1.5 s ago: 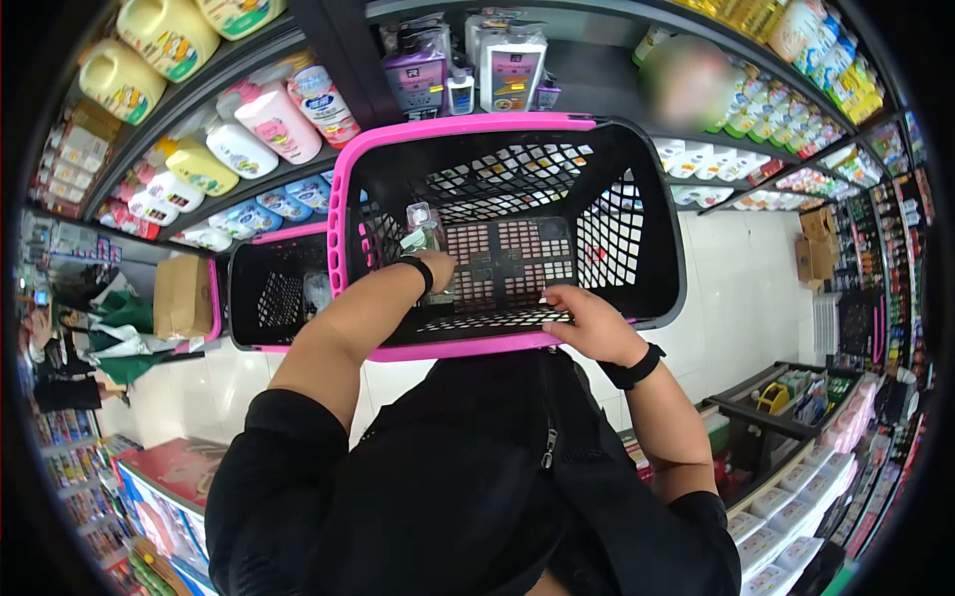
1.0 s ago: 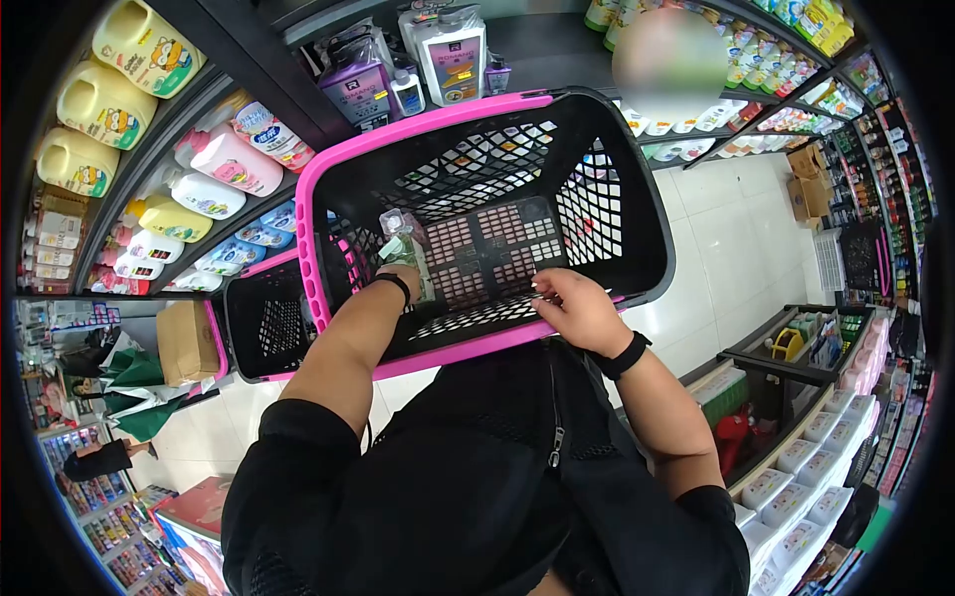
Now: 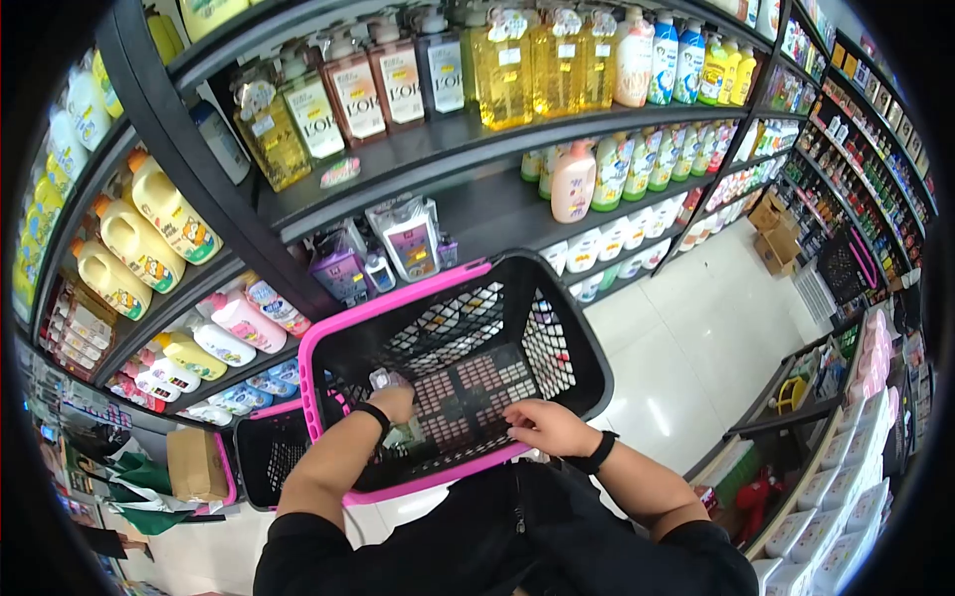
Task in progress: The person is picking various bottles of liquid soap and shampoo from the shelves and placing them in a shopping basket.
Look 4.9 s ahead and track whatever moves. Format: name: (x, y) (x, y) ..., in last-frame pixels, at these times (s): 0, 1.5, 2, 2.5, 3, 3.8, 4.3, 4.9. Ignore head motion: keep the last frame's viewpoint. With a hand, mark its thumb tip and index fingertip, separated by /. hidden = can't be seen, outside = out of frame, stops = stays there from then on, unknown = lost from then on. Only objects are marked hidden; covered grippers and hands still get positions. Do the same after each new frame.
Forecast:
yellow clear pump bottle: (504, 77) (545, 294) (484, 389) (465, 406) (431, 437) (421, 445) (422, 448) hidden
left hand: (415, 409)/(409, 401) (552, 322)/(527, 283) (465, 399)/(439, 329) (451, 426)/(453, 399) (425, 446)/(431, 430) (403, 463)/(413, 446) (427, 457)/(421, 439) (505, 405)/(494, 375)
right hand: (512, 434)/(508, 415) (591, 324)/(598, 255) (480, 401)/(476, 364) (476, 425)/(469, 390) (518, 432)/(510, 403) (530, 416)/(531, 400) (531, 414)/(535, 402) (578, 162)/(594, 133)

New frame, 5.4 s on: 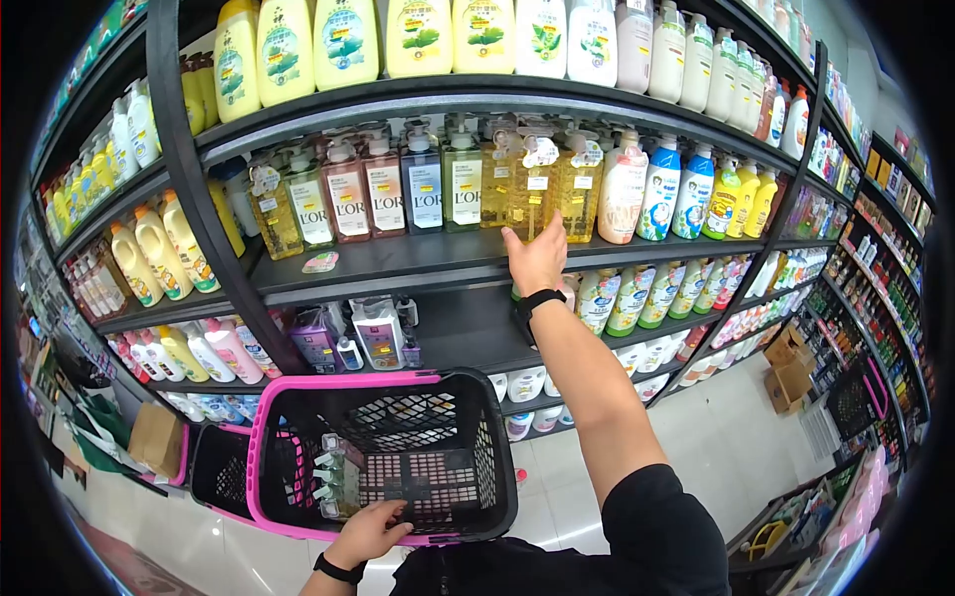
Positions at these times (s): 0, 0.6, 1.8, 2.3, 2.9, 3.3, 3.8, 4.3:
yellow clear pump bottle: (533, 191) (514, 230) (382, 472) (381, 476) (364, 447) stops
left hand: (411, 529)/(405, 504) (373, 497)/(371, 475) (345, 478)/(359, 440) (363, 481)/(377, 466) (350, 449)/(364, 436) (361, 450)/(368, 439) (369, 458)/(375, 437) (413, 534)/(405, 519)
right hand: (507, 231)/(561, 212) (483, 282)/(534, 251) (382, 492)/(387, 458) (377, 512)/(376, 479) (435, 526)/(441, 514) (436, 527)/(440, 517) (504, 427)/(510, 417) (558, 224)/(603, 206)

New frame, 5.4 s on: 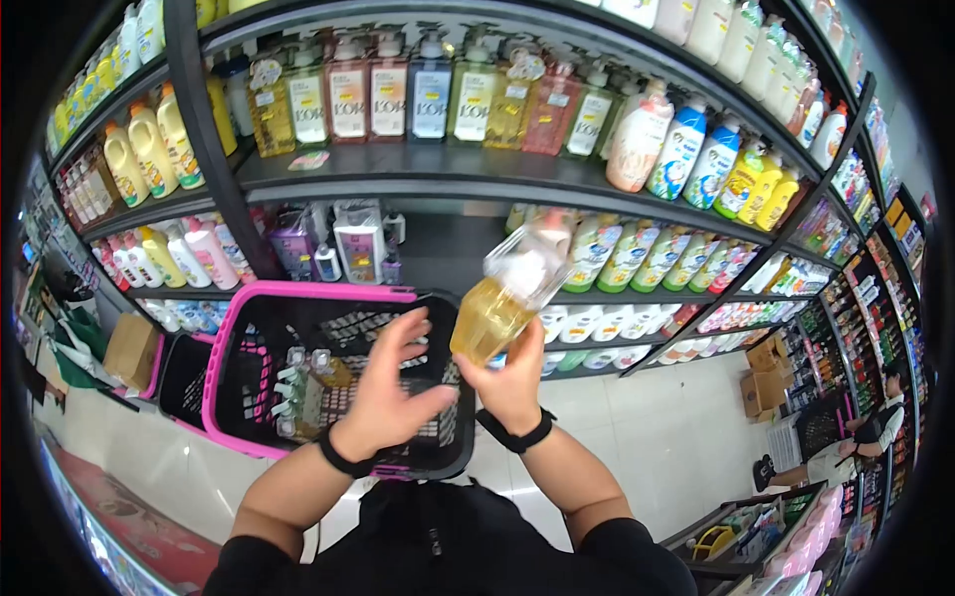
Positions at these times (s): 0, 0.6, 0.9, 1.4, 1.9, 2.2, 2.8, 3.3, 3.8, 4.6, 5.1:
yellow clear pump bottle: (495, 310) (382, 386) (330, 376) (321, 383) (336, 395) (329, 386) stops
white and pink pump bottle: (637, 142) (637, 142) (637, 142) (637, 142) (637, 142) (637, 142) (637, 142) (637, 142) (640, 139) (639, 134) (540, 280)
left hand: (451, 394)/(418, 313) (358, 424)/(360, 347) (283, 392)/(298, 330) (286, 382)/(300, 363) (315, 396)/(331, 385) (311, 382)/(326, 371) (318, 377)/(326, 371) (340, 390)/(347, 370) (381, 462)/(380, 438) (387, 457)/(372, 440) (458, 391)/(439, 323)
right hand: (457, 356)/(514, 307) (360, 418)/(370, 369) (323, 404)/(335, 365) (309, 396)/(323, 364) (340, 449)/(347, 427) (344, 439)/(354, 426) (342, 442)/(349, 430) (387, 410)/(396, 387) (636, 162)/(683, 156) (613, 162)/(664, 163) (509, 346)/(562, 291)

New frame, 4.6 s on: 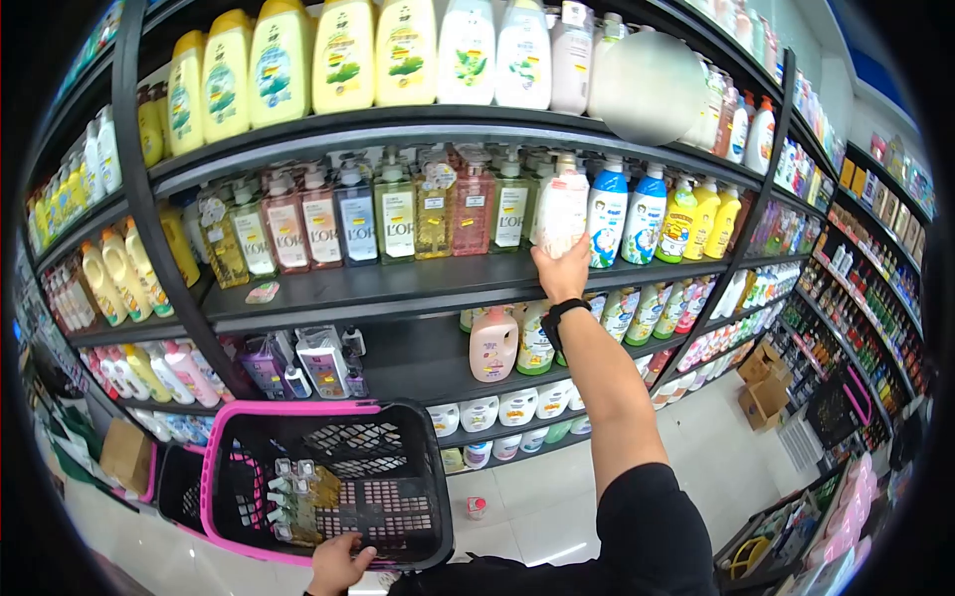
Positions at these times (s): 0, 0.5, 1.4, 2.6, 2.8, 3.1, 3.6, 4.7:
white and pink pump bottle: (561, 212) (479, 383) (309, 489) (324, 513) (320, 510) stops
left hand: (373, 553)/(358, 539) (414, 494)/(389, 438) (245, 470)/(246, 426) (309, 511)/(314, 502) (301, 508)/(307, 498) (304, 505)/(309, 498) (312, 507)/(307, 490) (386, 550)/(371, 545)
right hand: (537, 250)/(589, 235) (454, 450)/(498, 392) (310, 532)/(324, 482) (351, 540)/(356, 528) (349, 540)/(354, 528) (349, 540)/(355, 529) (361, 548)/(364, 533) (580, 242)/(628, 228)

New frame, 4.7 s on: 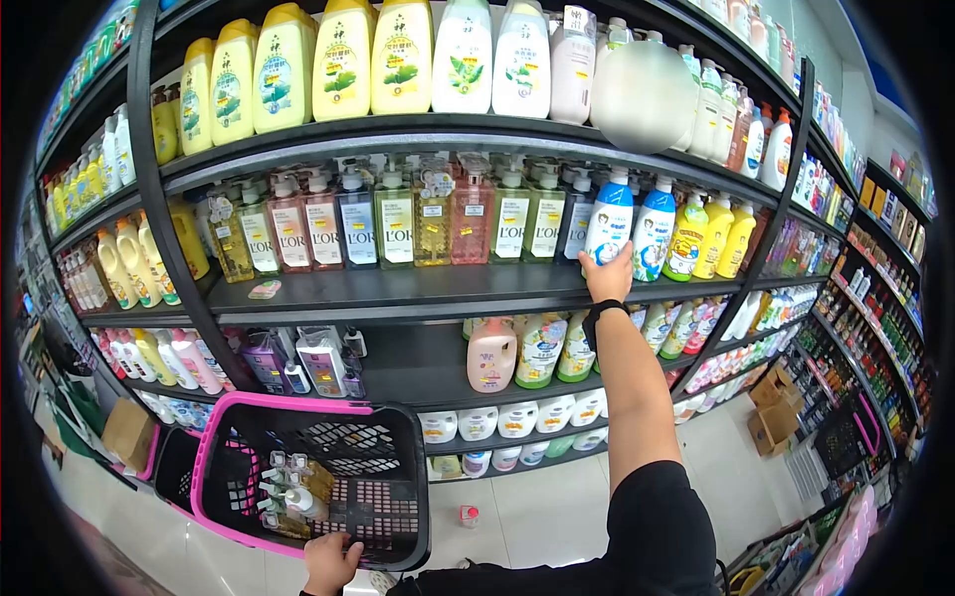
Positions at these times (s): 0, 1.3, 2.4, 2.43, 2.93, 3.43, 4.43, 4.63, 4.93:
blue and white pump bottle: (609, 222) (344, 476) (294, 516) (290, 515) (300, 520) (309, 528) stops
left hand: (360, 548)/(348, 542) (335, 512)/(332, 458) (266, 509)/(274, 495) (270, 510)/(277, 496) (282, 518)/(292, 511) (294, 524)/(302, 520) (380, 554)/(376, 534) unknown
right hand: (582, 255)/(633, 243) (344, 523)/(371, 467) (303, 536)/(311, 505) (304, 538)/(311, 507) (329, 538)/(339, 517) (331, 540)/(337, 523) (634, 281)/(668, 267) unknown

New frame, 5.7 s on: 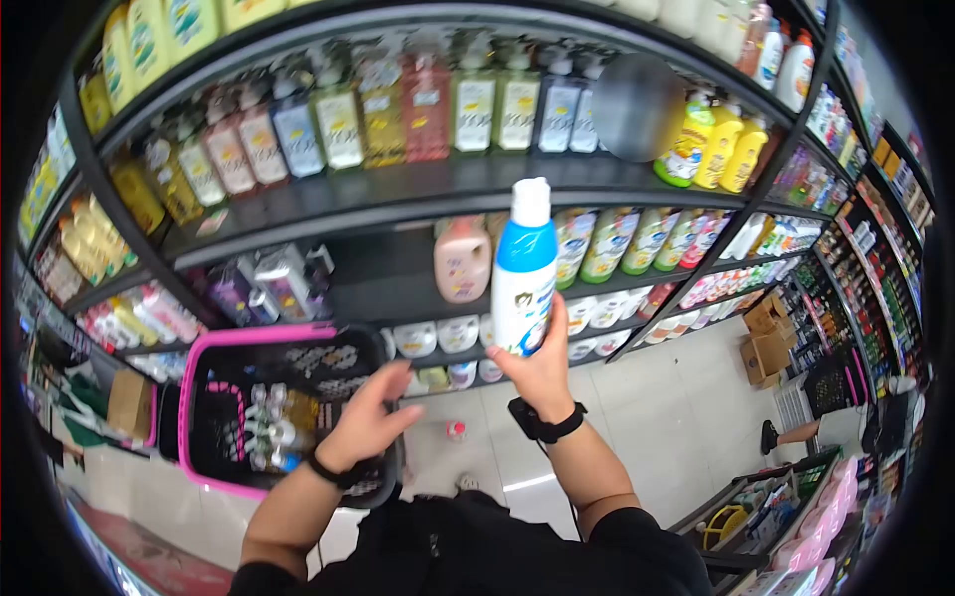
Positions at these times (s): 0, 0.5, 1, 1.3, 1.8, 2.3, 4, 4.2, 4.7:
blue and white pump bottle: (524, 280) (230, 413) (192, 444) (211, 447) (242, 438) (296, 401) (336, 396) stops
yellow and green pump bottle: (685, 145) (685, 145) (685, 145) (685, 145) (685, 145) (685, 145) (688, 136) (688, 135) (697, 163)
left hand: (414, 415)/(402, 373) (290, 445)/(293, 396) (207, 429)/(204, 382) (208, 421)/(215, 396) (251, 425)/(254, 408) (299, 402)/(296, 390) (380, 491)/(367, 477) (384, 488)/(371, 475) (381, 459)/(370, 445)
right hand: (492, 345)/(549, 291) (319, 460)/(327, 401) (264, 479)/(272, 437) (276, 482)/(282, 441) (298, 483)/(303, 435) (332, 493)/(338, 471) (664, 151)/(708, 155) (663, 150)/(708, 153) (675, 181)/(705, 172)

